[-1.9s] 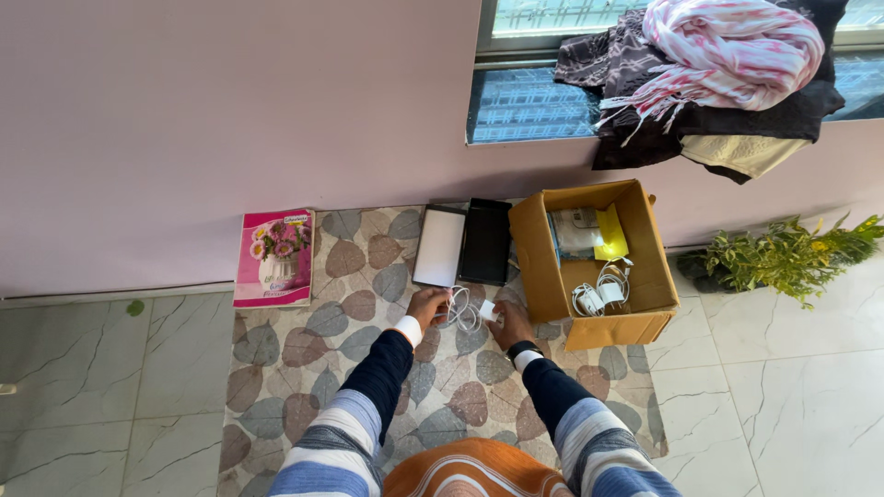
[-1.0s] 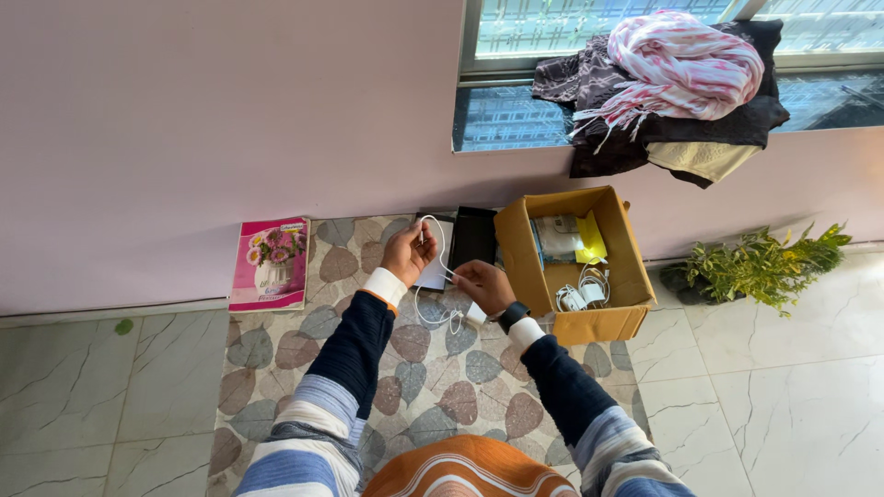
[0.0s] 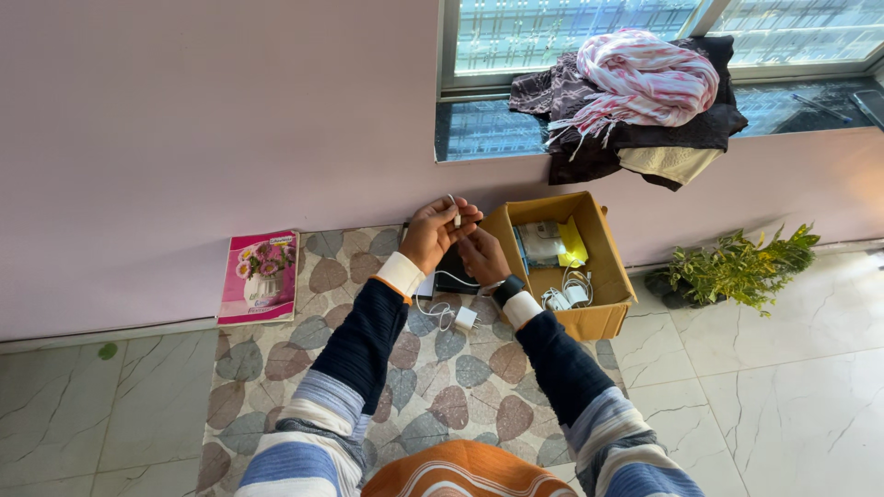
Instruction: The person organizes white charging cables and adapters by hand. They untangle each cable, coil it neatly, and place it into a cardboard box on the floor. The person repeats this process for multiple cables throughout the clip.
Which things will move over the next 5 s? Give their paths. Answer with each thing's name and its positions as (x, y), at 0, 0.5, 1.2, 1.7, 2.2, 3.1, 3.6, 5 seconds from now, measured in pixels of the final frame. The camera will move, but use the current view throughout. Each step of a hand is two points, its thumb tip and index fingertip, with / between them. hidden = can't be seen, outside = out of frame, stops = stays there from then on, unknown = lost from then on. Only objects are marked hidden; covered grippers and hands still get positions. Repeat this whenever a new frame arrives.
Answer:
white charging cable: (450, 276) (449, 261) (464, 259) (455, 265) (443, 256) (456, 263) (442, 253) (452, 254)
left hand: (453, 205)/(463, 205) (447, 201)/(453, 206) (450, 232)/(444, 240) (443, 219)/(453, 227) (440, 214)/(446, 214) (442, 237)/(452, 250) (442, 234)/(447, 225) (424, 242)/(419, 249)
right hand: (460, 236)/(459, 243) (460, 268)/(455, 266) (471, 236)/(468, 233) (464, 235)/(461, 235) (454, 267)/(447, 266) (465, 243)/(461, 243) (445, 266)/(439, 260) (476, 261)/(464, 280)

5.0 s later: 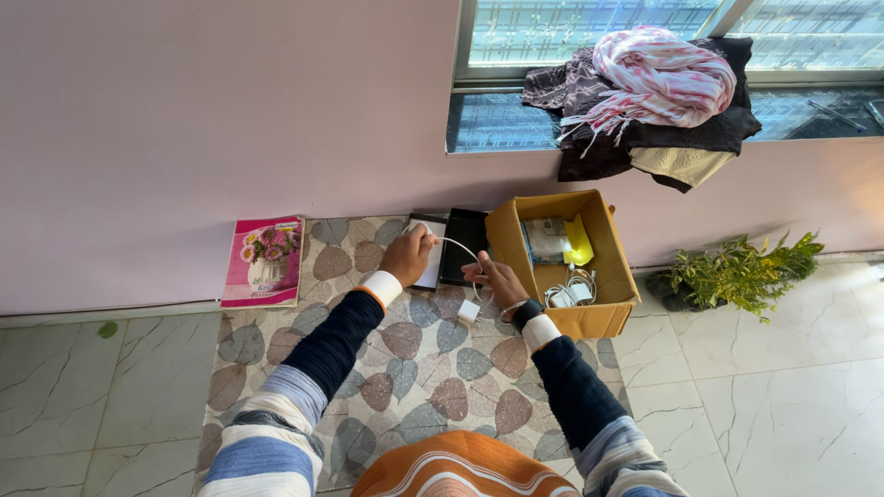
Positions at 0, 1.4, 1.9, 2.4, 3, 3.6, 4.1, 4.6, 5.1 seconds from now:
white charging cable: (460, 248) (440, 245) (441, 240) (444, 252) (439, 244) (426, 234) (430, 239) (448, 276) (452, 260)
left hand: (432, 235)/(427, 242) (426, 220)/(436, 232) (446, 235)/(440, 233) (448, 257)/(434, 262) (431, 223)/(440, 231) (436, 217)/(435, 231) (442, 250)/(439, 252) (443, 243)/(439, 266) (438, 230)/(438, 257)
right hand: (484, 257)/(470, 275) (455, 255)/(451, 247) (452, 269)/(445, 270) (459, 254)/(455, 252) (457, 263)/(446, 256) (441, 294)/(428, 289) (447, 271)/(450, 266) (461, 251)/(463, 248) (467, 250)/(461, 244)

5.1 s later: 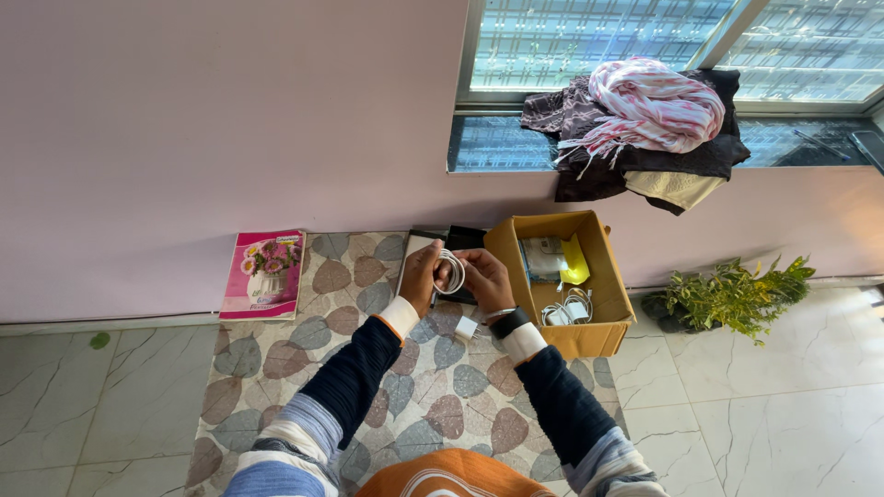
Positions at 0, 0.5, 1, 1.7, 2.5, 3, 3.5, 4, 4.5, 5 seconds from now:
white charging cable: (449, 271) (447, 270) (450, 268) (456, 280) (445, 289) (425, 291) (425, 293) (460, 266) (498, 252) (531, 259)
white power adapter: (466, 327) (466, 327) (466, 327) (466, 327) (466, 327) (458, 325) (462, 298) (465, 254) (504, 238) (539, 244)
left hand: (436, 242)/(436, 267) (432, 239)/(436, 265) (437, 239)/(445, 264) (453, 270)/(455, 256) (434, 281)/(438, 275) (416, 286)/(417, 279) (417, 289)/(414, 284) (451, 265)/(452, 257) (483, 240)/(488, 248) (528, 255)/(527, 256)
right hand: (464, 262)/(458, 256) (460, 266)/(453, 258) (465, 264)/(467, 256) (467, 269)/(467, 265) (463, 268)/(454, 270) (457, 335)/(459, 322) (455, 305)/(469, 299) (458, 268)/(473, 260) (496, 256)/(507, 244) (530, 263)/(539, 248)

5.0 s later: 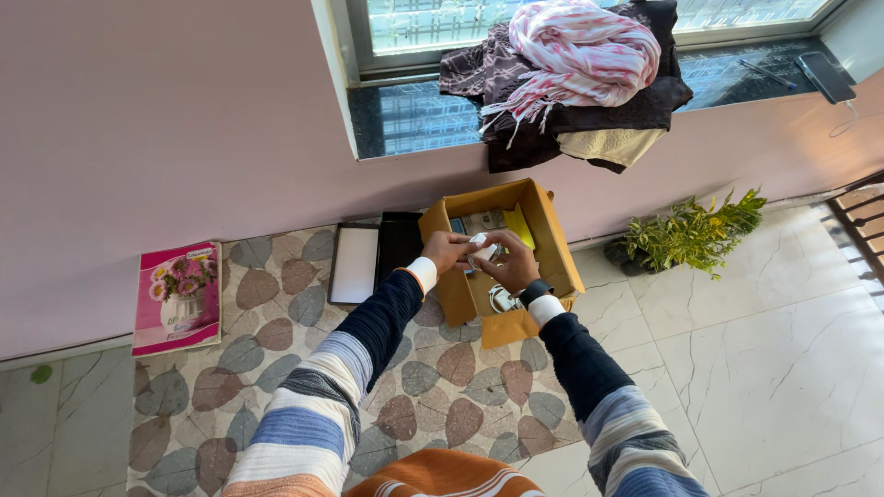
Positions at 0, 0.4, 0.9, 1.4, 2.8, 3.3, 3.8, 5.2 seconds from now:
white charging cable: (479, 251) (491, 244) (489, 244) (494, 246) hidden hidden hidden (477, 282)
white power adapter: (481, 246) (493, 237) (493, 235) (498, 236) hidden hidden hidden hidden
white charging cable: (500, 300) (500, 300) (500, 300) (500, 300) hidden hidden hidden (505, 227)
white power adapter: (510, 301) (510, 301) (510, 301) (510, 301) hidden hidden hidden (491, 223)
left hand: (477, 244)/(477, 243) (485, 236)/(483, 236) (486, 243)/(481, 227) (497, 280)/(485, 274) (466, 280)/(465, 272) (467, 291)/(462, 284) (468, 289)/(462, 283) (482, 287)/(473, 276)
right hand: (476, 261)/(484, 243) (496, 238)/(502, 220) (493, 241)/(490, 222) (498, 244)/(494, 225) (471, 308)/(462, 294) (488, 299)/(480, 285) (501, 306)/(481, 284) (490, 223)/(489, 215)

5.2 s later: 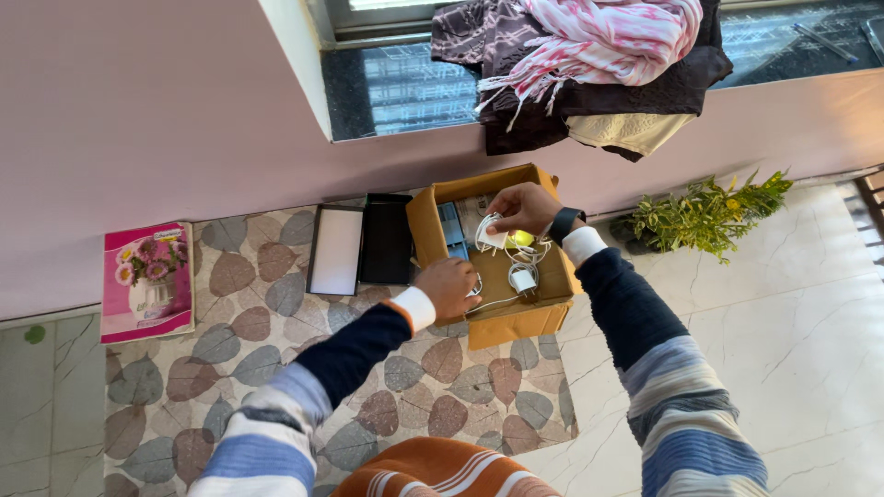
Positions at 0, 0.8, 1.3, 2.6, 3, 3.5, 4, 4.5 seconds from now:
white charging cable: (472, 287) (496, 287) stops
white charging cable: (508, 244) (360, 331) (364, 344) (340, 329) (354, 321) (356, 325) (362, 305) (365, 356)
white power adapter: (492, 236) (349, 308) (340, 333) (319, 389) stops
left hand: (477, 302)/(468, 286) (336, 298)/(350, 285) (342, 313)/(345, 306) (335, 283)/(332, 259) (333, 247)/(336, 247) (335, 237)/(356, 246) (311, 192)/(331, 194) (375, 239)/(375, 235)
right hand: (491, 230)/(491, 218) (370, 281)/(374, 272) (377, 316)/(377, 302) (373, 259)/(370, 240) (378, 259)/(373, 249) (391, 233)/(390, 239) (395, 260)/(389, 263) (383, 277)/(375, 269)

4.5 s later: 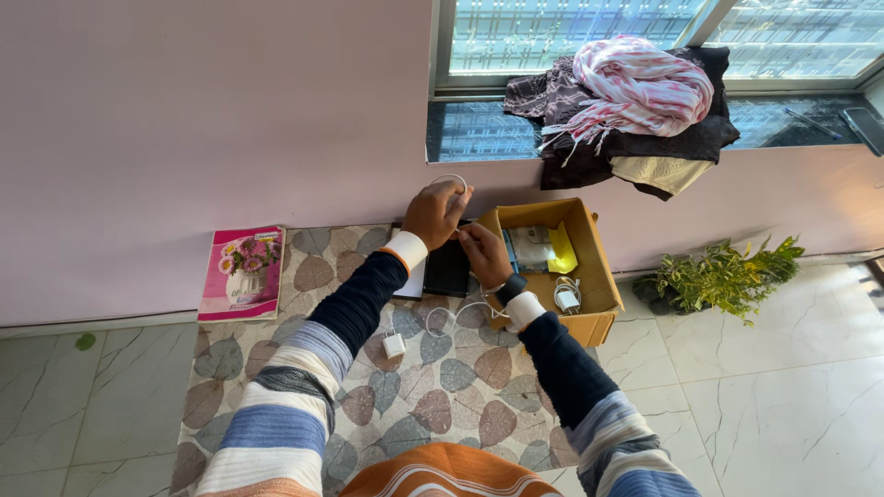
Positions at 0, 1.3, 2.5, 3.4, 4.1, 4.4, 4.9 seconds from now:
white charging cable: (460, 262) (439, 246) (449, 241) (436, 224) (434, 233) (426, 230) (455, 243)
left hand: (466, 194)/(463, 196) (445, 197)/(447, 194) (434, 200)/(438, 202) (442, 237)/(437, 237) (421, 206)/(427, 213) (431, 213)/(432, 217) (441, 242)/(437, 246)
right hand: (462, 234)/(454, 232) (438, 251)/(431, 246) (455, 236)/(451, 237) (460, 235)/(454, 230) (450, 250)/(443, 241) (435, 272)/(426, 265) (447, 249)/(453, 243)

